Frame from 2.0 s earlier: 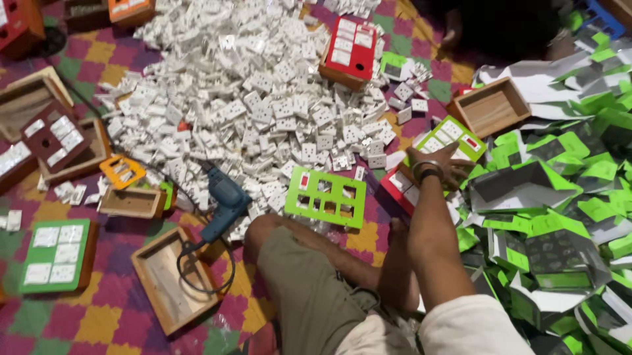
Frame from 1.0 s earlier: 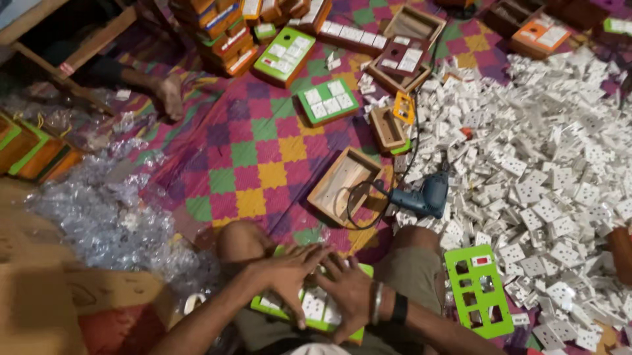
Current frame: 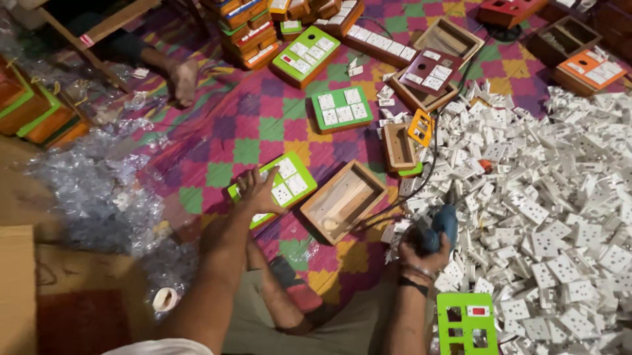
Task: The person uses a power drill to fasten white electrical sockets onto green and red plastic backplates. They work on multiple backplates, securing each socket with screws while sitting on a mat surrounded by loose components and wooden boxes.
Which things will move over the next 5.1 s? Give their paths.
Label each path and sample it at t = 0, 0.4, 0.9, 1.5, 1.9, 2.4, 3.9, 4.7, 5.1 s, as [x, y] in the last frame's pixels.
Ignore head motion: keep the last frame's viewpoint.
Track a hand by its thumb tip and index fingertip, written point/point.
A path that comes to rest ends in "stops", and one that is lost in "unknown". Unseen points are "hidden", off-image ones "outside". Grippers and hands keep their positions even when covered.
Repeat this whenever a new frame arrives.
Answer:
blue power drill: [439, 227] [453, 237] [336, 216] [320, 210] [323, 209] [316, 212] [318, 214] [312, 215] [304, 223]
left hand: [287, 212]/[274, 162] [282, 203]/[264, 156] [279, 186]/[265, 155] [289, 173]/[288, 152] [286, 173]/[288, 153] [290, 171]/[290, 153] [291, 171]/[288, 151] [288, 171]/[283, 159] [276, 186]/[275, 161]
right hand: [446, 231]/[433, 221] [456, 240]/[450, 228] [330, 240]/[342, 226] [314, 236]/[323, 222] [317, 235]/[326, 218] [308, 233]/[317, 214] [312, 238]/[317, 226] [307, 239]/[317, 223] [301, 246]/[308, 228]

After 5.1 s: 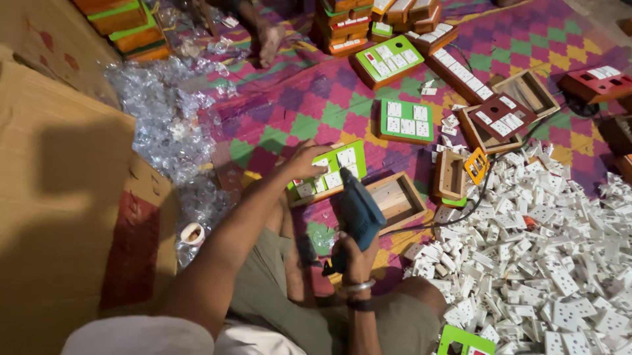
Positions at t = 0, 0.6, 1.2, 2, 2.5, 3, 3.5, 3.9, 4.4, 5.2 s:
blue power drill: [358, 212] [344, 212] [338, 213] [339, 214] [340, 213] [341, 214] [338, 212] [336, 217] [317, 213] [378, 217]
left hand: [326, 170]/[335, 147] [321, 168]/[325, 154] [316, 170]/[317, 156] [314, 170]/[314, 156] [314, 170]/[313, 154] [312, 171]/[313, 157] [313, 172]/[313, 157] [299, 175]/[307, 156] [295, 172]/[296, 161] [345, 153]/[332, 148]
right hand: [343, 233]/[353, 219] [330, 232]/[340, 222] [324, 238]/[332, 227] [326, 238]/[332, 226] [327, 238]/[335, 224] [328, 239]/[334, 224] [324, 237]/[333, 226] [321, 241]/[329, 228] [308, 243]/[317, 223] [366, 237]/[367, 224]

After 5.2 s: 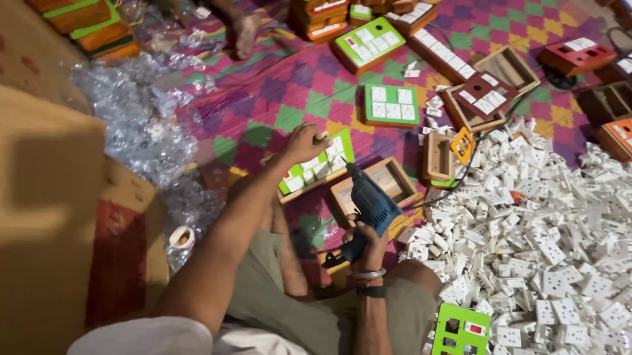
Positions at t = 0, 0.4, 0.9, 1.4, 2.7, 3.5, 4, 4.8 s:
blue power drill: [370, 204] [373, 200] [371, 200] [365, 204] [348, 207] [335, 211] [337, 211] [343, 210]
left hand: [332, 142]/[319, 138] [350, 125]/[339, 124] [350, 124]/[333, 138] [349, 126]/[326, 135] [332, 130]/[316, 132] [321, 134]/[307, 139] [322, 132]/[312, 138] [319, 134]/[310, 143]
right hand: [360, 225]/[360, 212] [363, 219]/[361, 209] [361, 218]/[360, 211] [356, 224]/[349, 216] [340, 231]/[335, 221] [325, 236]/[326, 218] [328, 234]/[329, 219] [335, 230]/[333, 219]

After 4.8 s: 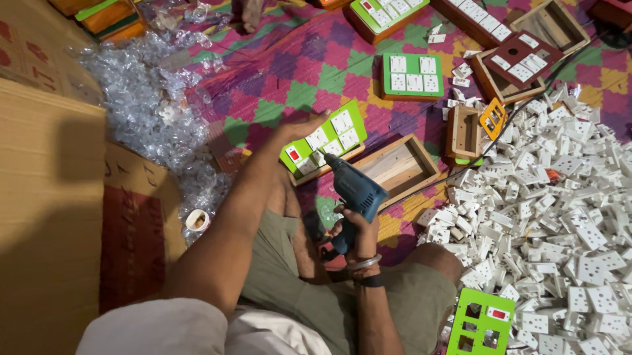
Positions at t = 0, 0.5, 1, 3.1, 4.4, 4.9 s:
blue power drill: [357, 192] [340, 198] [331, 200] [379, 181] stops
left hand: [332, 110]/[323, 120] [315, 121]/[310, 118] [312, 119]/[310, 115] [307, 128]/[297, 126] [306, 143]/[308, 126] [316, 150]/[320, 142]
right hand: [349, 213]/[347, 201] [336, 224]/[332, 213] [326, 229]/[330, 209] unknown

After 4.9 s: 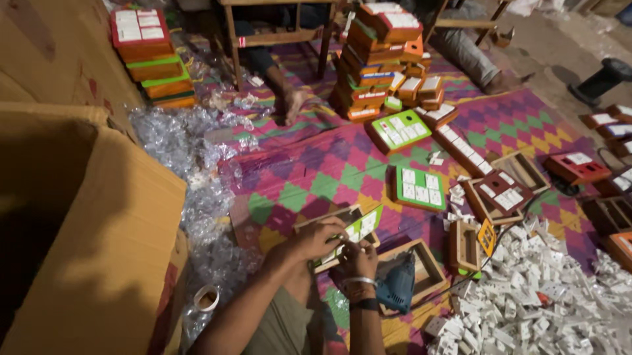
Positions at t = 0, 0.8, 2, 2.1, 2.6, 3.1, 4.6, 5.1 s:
lime green backplate with white sockets: [348, 238] [352, 246] [364, 261] stops
left hand: [340, 243]/[345, 236] [344, 245]/[344, 241] [342, 258]/[346, 257] [342, 256]/[347, 254] [349, 254]/[350, 256] [342, 264]/[346, 262] [342, 260]/[350, 259] [337, 260]/[349, 261]
right hand: [350, 242]/[360, 243] [356, 244]/[358, 247] [367, 282]/[370, 271] [363, 280]/[367, 269] [369, 283]/[369, 269] [363, 280]/[366, 266] stops

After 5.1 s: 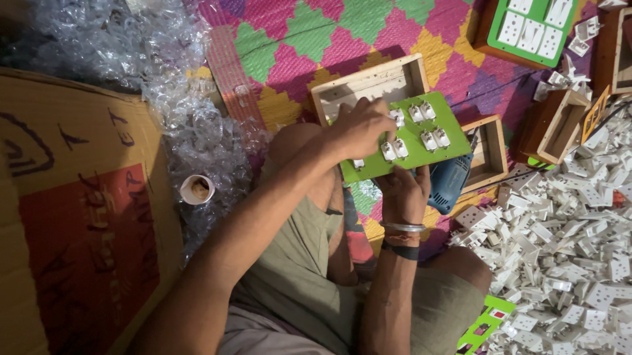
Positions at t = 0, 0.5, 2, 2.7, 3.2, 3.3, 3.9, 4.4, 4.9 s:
lime green backplate with white sockets: [401, 138] [400, 137] [368, 82] [357, 81] [370, 82] [372, 80] [370, 80] stops
blue power drill: [449, 181] [449, 181] [445, 164] [463, 190] [427, 209] [416, 205] [416, 207] [419, 206] [422, 205]
left hand: [368, 131]/[385, 134] [377, 129]/[393, 134] [370, 84]/[369, 66] [356, 91]/[355, 60] [368, 90]/[381, 66] [366, 90]/[373, 72] [363, 92]/[358, 73] [360, 90]/[354, 71] [358, 91]/[353, 69]
right hand: [397, 167]/[409, 143] [396, 168]/[409, 144] [422, 161]/[458, 181] [450, 184]/[448, 166] [397, 220]/[417, 201] [387, 223]/[397, 202] [389, 228]/[403, 195] stops

